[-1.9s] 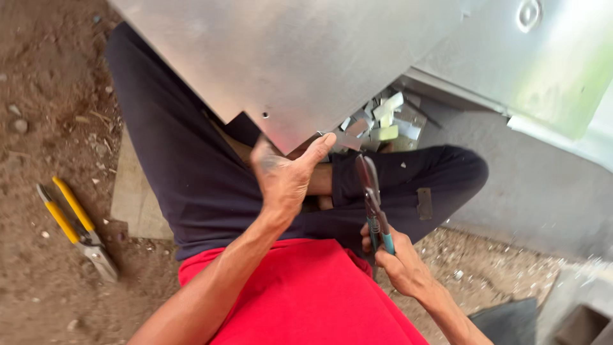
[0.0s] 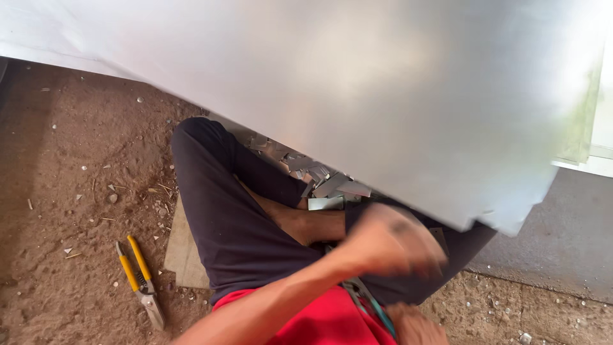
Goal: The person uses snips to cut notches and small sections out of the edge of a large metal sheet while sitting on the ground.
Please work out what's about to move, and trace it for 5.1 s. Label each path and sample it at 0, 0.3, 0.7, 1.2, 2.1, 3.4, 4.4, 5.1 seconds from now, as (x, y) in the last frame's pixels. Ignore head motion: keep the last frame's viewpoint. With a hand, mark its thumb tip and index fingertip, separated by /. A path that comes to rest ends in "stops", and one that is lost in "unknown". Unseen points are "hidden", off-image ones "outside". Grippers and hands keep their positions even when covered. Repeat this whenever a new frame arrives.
large notched metal sheet: (383, 101) (459, 63) (440, 43) (466, 59) outside hidden hidden hidden
large metal sheet with round dimple: (522, 103) (522, 103) (522, 103) (522, 103) (522, 103) (392, 52) (396, 58) (430, 77)
teal-handled snips: (364, 297) (354, 259) stops
small dark marking template: (439, 240) (439, 240) (439, 240) (439, 240) (439, 240) hidden (483, 143) (476, 229)
left hand: (401, 255)/(419, 243) (331, 72)/(331, 61) outside (390, 85)/(376, 101) (462, 8)/(436, 31) (390, 193)/(436, 140) (387, 184)/(442, 163) (399, 178)/(458, 162)
right hand: (386, 314)/(383, 304) (362, 210)/(354, 199) (405, 145)/(402, 161) (495, 233)/(482, 229) (570, 109)/(567, 108) (438, 215)/(455, 210) (487, 153)/(476, 154) (480, 227)/(487, 220)

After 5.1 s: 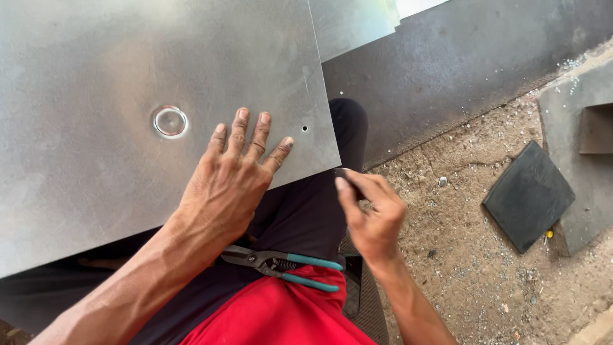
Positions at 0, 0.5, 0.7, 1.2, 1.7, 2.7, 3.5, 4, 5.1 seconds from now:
large metal sheet with round dimple: (158, 105) (150, 110) (150, 111) (141, 111) (134, 136) outside outside (33, 237) (187, 136)
teal-handled snips: (271, 263) (271, 263) (271, 263) (271, 263) (288, 256) (236, 298) (106, 339) (185, 286) (306, 213)
small dark marking template: (347, 179) (384, 167) (359, 168) (364, 163) (332, 170) stops
left hand: (247, 185)/(290, 136) (252, 179)/(288, 131) (249, 182)/(290, 136) (253, 179)/(291, 132) (282, 159)/(286, 157) (134, 304)/(141, 295) (113, 316)/(122, 310) (100, 310)/(115, 285) (273, 184)/(274, 178)
right hand: (344, 184)/(347, 173) (375, 156)/(372, 156) (370, 170)/(357, 157) (337, 171)/(341, 164) (349, 261)/(345, 251) (310, 264)/(292, 258) (245, 301)/(233, 278) (288, 273)/(279, 269) (311, 271)/(299, 255)

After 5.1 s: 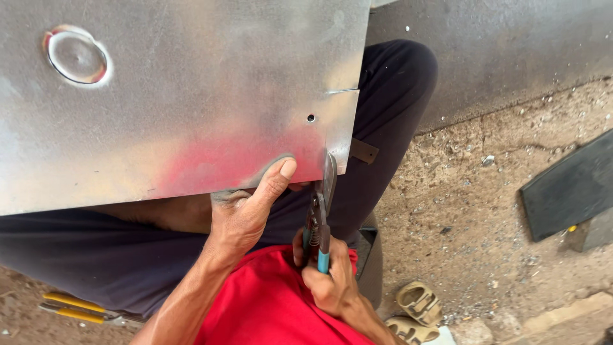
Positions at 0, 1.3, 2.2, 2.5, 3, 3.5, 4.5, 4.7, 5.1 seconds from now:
large metal sheet with round dimple: (182, 96) (68, 13) (90, 10) outside (204, 0) (137, 66) (37, 136) (46, 124) (39, 125)
teal-handled snips: (320, 216) (311, 170) (374, 208) (341, 180) (355, 162) (328, 226) (136, 287) (147, 282) (128, 279)
left hand: (286, 170)/(288, 162) (264, 179)/(268, 171) (254, 169)/(253, 140) (336, 108)/(339, 102) (365, 105)/(363, 101) (301, 171)/(298, 166) (132, 252)/(123, 215) (137, 253)/(130, 199) (138, 257)/(144, 208)
right hand: (310, 273)/(300, 250) (316, 213)/(314, 195) (357, 249)/(347, 239) (309, 235)/(295, 198) (316, 225)/(305, 209) (328, 262)/(329, 260) (273, 265)/(272, 244) (278, 257)/(282, 248) (270, 256)/(269, 245)

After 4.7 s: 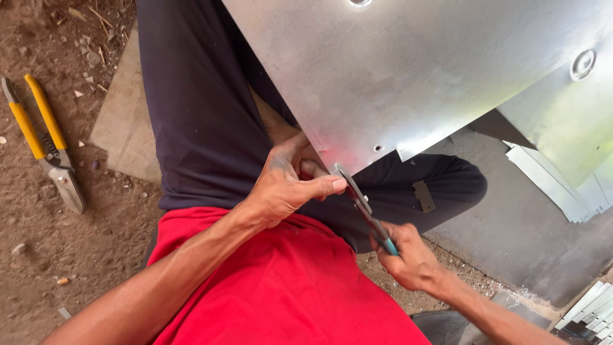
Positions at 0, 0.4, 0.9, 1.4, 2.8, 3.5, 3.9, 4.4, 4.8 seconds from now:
large metal sheet with round dimple: (388, 62) (381, 58) (374, 60) (434, 91) (446, 103) (443, 98) (434, 88) (428, 82) (450, 70)
teal-handled snips: (368, 213) (363, 201) (377, 242) (389, 231) (418, 211) (422, 215) (408, 197) (384, 227) (364, 216)
small metal offcut strip: hidden (333, 167) (338, 178) (354, 172) stops
left hand: (341, 183)/(335, 136) (346, 187)/(342, 151) (330, 171)/(332, 154) (432, 187)/(430, 182) (429, 145)/(421, 144) (428, 151)/(424, 147) (442, 164)/(437, 162) (464, 176)/(452, 171) (434, 139)/(420, 135)
right hand: (380, 252)/(378, 247) (379, 248)/(375, 239) (372, 274)/(368, 267) (360, 267)/(354, 241) (408, 260)/(392, 235) (403, 257)/(394, 237) (374, 222)/(373, 199) (365, 257)/(375, 250) (369, 248)/(375, 243)

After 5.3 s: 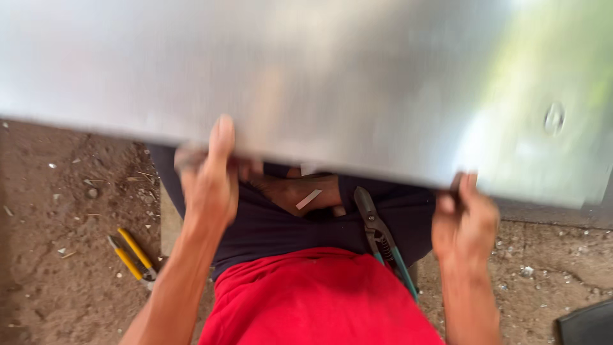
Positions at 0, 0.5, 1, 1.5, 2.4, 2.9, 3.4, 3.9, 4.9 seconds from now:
large metal sheet with round dimple: (306, 81) (308, 101) (264, 93) (250, 125) (259, 128) (256, 159) (256, 146) (246, 140) (234, 151)
teal-handled snips: (379, 235) (379, 235) (385, 254) (357, 217) (383, 201) (370, 220) (419, 234) (387, 274) (387, 274)
left hand: (228, 134)/(243, 149) (334, 181)/(349, 182) (194, 181)/(202, 172) (273, 181)/(283, 175) (301, 184)/(308, 178) (360, 186)/(358, 178) (384, 159)/(380, 162) (384, 218)/(364, 186) (96, 296)/(85, 283)
right hand: (471, 176)/(467, 175) (515, 178)/(507, 182) (411, 298)/(419, 284) (400, 260)/(378, 229) (419, 245)/(411, 235) (357, 277)/(353, 268) (436, 273)/(443, 253) (368, 235)/(367, 217) (368, 204)/(373, 211)

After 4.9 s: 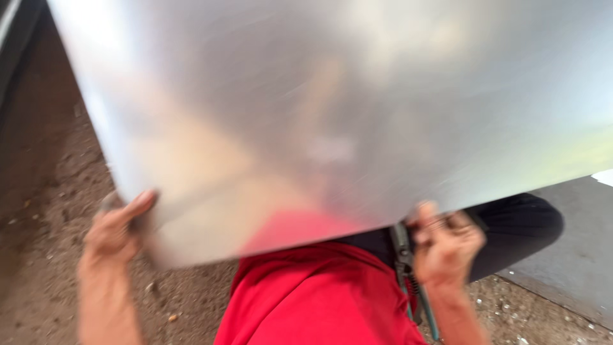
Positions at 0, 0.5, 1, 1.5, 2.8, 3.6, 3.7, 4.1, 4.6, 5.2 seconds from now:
large metal sheet with round dimple: (321, 110) (377, 89) (389, 76) (384, 53) (371, 71) (467, 83) (470, 83) (469, 83) (442, 89) (469, 114)
teal-handled snips: (407, 273) (407, 273) (407, 273) (407, 273) (407, 273) (407, 273) (407, 273) (407, 273) (406, 291) (464, 252)
small dark marking template: (493, 215) (489, 212) (533, 173) hidden (520, 164) (534, 257) (545, 243) (548, 243) (524, 262) (524, 262)
left hand: (153, 194)/(143, 182) (346, 175)/(343, 167) (417, 188)/(407, 204) (417, 196)/(414, 191) (409, 200)/(407, 205) (460, 173)/(531, 176) (458, 171)/(524, 170) (456, 172)/(526, 171) (452, 203)/(445, 202) (510, 195)/(501, 196)
right hand: (430, 203)/(433, 211) (482, 205)/(499, 201) (523, 186)/(525, 178) (512, 216)/(502, 200) (516, 185)/(525, 185) (533, 265)/(541, 260) (546, 249)/(557, 245) (533, 239)/(537, 236) (407, 344)/(422, 327) (442, 301)/(429, 260)

